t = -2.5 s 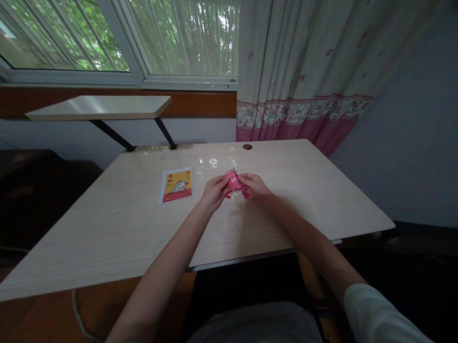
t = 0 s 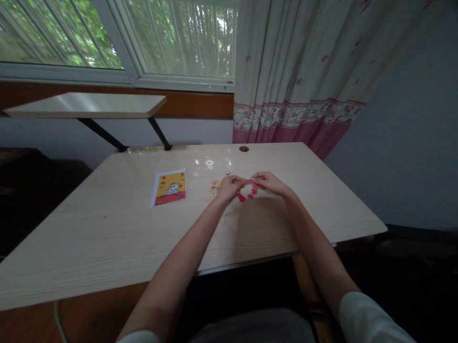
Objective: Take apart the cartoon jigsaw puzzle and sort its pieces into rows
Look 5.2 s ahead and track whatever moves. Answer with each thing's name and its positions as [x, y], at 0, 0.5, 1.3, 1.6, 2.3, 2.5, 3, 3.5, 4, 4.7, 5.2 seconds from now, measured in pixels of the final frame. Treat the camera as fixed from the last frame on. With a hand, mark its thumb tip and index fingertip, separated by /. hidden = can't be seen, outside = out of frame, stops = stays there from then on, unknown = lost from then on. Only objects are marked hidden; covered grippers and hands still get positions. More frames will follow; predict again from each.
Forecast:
joined red jigsaw pieces: [242, 198] [242, 198] [242, 198] [242, 198] [242, 198] [242, 198] [242, 198] [242, 200] [243, 193] [244, 184] [245, 182]
left hand: [248, 180]/[245, 184] [245, 176]/[244, 179] [242, 182]/[238, 174] [244, 181]/[239, 177] [245, 182]/[247, 180] [249, 190]/[252, 190] [240, 200]/[240, 197] [242, 203]/[242, 199] [245, 196]/[243, 196] [246, 183]/[241, 181] [245, 181]/[241, 180]
right hand: [252, 181]/[251, 184] [255, 177]/[255, 180] [259, 180]/[255, 179] [252, 177]/[249, 178] [257, 180]/[256, 184] [261, 180]/[259, 183] [255, 196]/[254, 192] [254, 191]/[250, 187] [254, 191]/[251, 187] [246, 181]/[247, 187] [245, 178]/[248, 183]

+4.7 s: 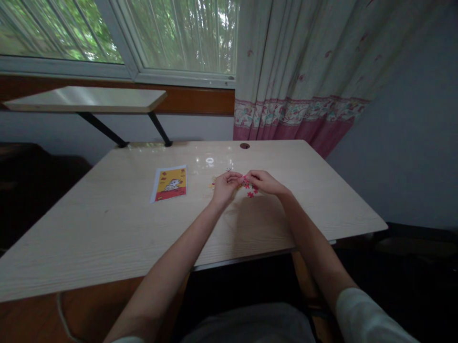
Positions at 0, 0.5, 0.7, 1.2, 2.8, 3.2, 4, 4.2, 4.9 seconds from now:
yellow jigsaw puzzle strip: hidden hidden hidden hidden [214, 188] [213, 190] [209, 190] [213, 189] [226, 195]
left hand: [246, 179]/[242, 177] [245, 178]/[242, 177] [245, 176]/[240, 175] [246, 178]/[242, 176] [214, 195]/[214, 197] [211, 190]/[212, 193] [212, 186]/[210, 189] [215, 187]/[213, 191] [222, 199]/[225, 197]
right hand: [246, 178]/[247, 184] [246, 175]/[248, 180] [245, 171]/[248, 179] [253, 167]/[256, 175] [252, 174]/[251, 176] [235, 208]/[231, 198] [239, 193]/[239, 196] [236, 191]/[235, 193] [230, 193]/[231, 195]

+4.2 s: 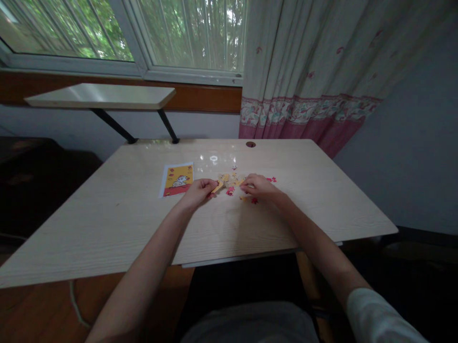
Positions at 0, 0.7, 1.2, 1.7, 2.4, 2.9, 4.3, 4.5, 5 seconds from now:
yellow jigsaw puzzle strip: [218, 187] [231, 193] [230, 193] [231, 191] hidden hidden hidden hidden hidden
left hand: [220, 185]/[219, 189] [228, 197]/[230, 194] [229, 194]/[228, 192] [230, 194]/[228, 193] [218, 190]/[220, 186] [218, 189]/[217, 187] [214, 194]/[213, 194] [212, 200]/[214, 197] [212, 194]/[209, 194]
right hand: [241, 189]/[241, 192] [235, 191]/[236, 193] [232, 189]/[234, 194] [232, 188]/[234, 194] [234, 190]/[233, 191] [224, 186]/[222, 183] [227, 196]/[227, 196] [233, 187]/[230, 188] [232, 193]/[230, 189]

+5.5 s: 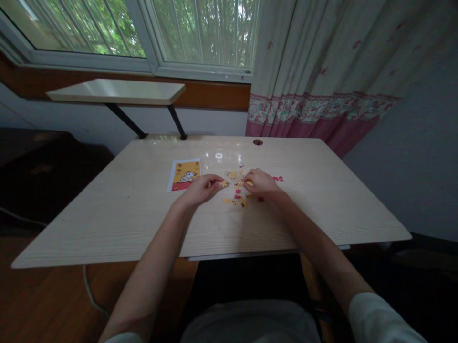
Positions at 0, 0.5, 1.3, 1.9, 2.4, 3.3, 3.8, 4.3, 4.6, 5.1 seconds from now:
left hand: [222, 185]/[224, 183] [228, 186]/[230, 185] [221, 188]/[218, 191] [229, 182]/[229, 182] [227, 174]/[227, 171] [220, 170]/[221, 168] [242, 177]/[241, 172] [239, 174]/[235, 173] [241, 177]/[237, 176] [243, 180]/[240, 174]
right hand: [244, 184]/[245, 184] [232, 185]/[233, 187] [232, 193]/[232, 194] [245, 190]/[247, 191] [236, 181]/[237, 174] [244, 170]/[242, 172] [244, 168]/[242, 172] [256, 177]/[256, 179] [253, 181]/[256, 182] [243, 173]/[246, 173]

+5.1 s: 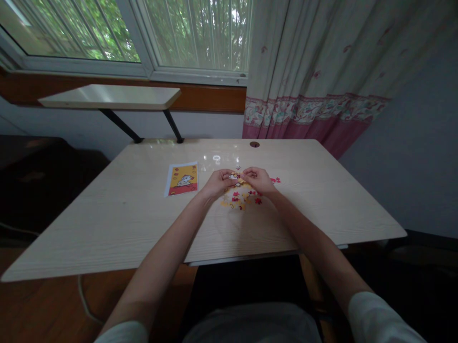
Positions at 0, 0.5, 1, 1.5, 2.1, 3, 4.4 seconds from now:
yellow and white jigsaw section: [238, 177] [234, 175] [226, 175] [218, 175] hidden hidden hidden
left hand: [241, 183]/[238, 177] [239, 179]/[236, 174] [230, 175]/[226, 171] [220, 173]/[220, 169] [227, 176]/[228, 173] [213, 185]/[215, 184] [215, 187]/[217, 190]
right hand: [240, 176]/[244, 176] [248, 166]/[250, 169] [259, 169]/[257, 172] [259, 174]/[256, 176] [249, 174]/[250, 175] [255, 172]/[254, 173] [228, 202]/[229, 200]

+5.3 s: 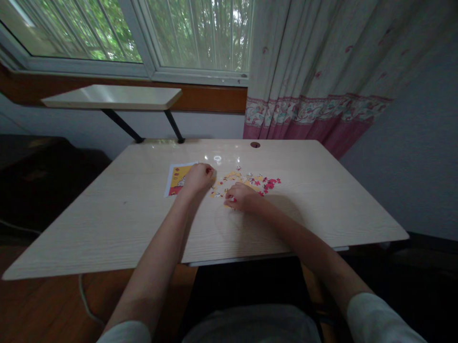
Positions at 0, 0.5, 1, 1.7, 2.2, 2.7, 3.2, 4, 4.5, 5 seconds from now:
small yellow jigsaw section: hidden [234, 174] [235, 173] [231, 163] [233, 164] hidden hidden hidden hidden hidden
left hand: [213, 172]/[214, 172] [232, 174]/[233, 175] [233, 174]/[232, 174] [231, 164]/[226, 160] [232, 164]/[227, 162] [224, 171]/[225, 172] [238, 179]/[243, 178] [230, 180]/[236, 180] [231, 178]/[236, 178] [246, 177]/[244, 176]
right hand: [225, 204]/[227, 201] [232, 191]/[233, 192] [236, 175]/[236, 173] [234, 161]/[235, 165] [236, 162]/[236, 166] [233, 172]/[236, 174] [254, 175]/[247, 174] [254, 180]/[253, 179] [255, 181]/[254, 182] [249, 179]/[247, 181]

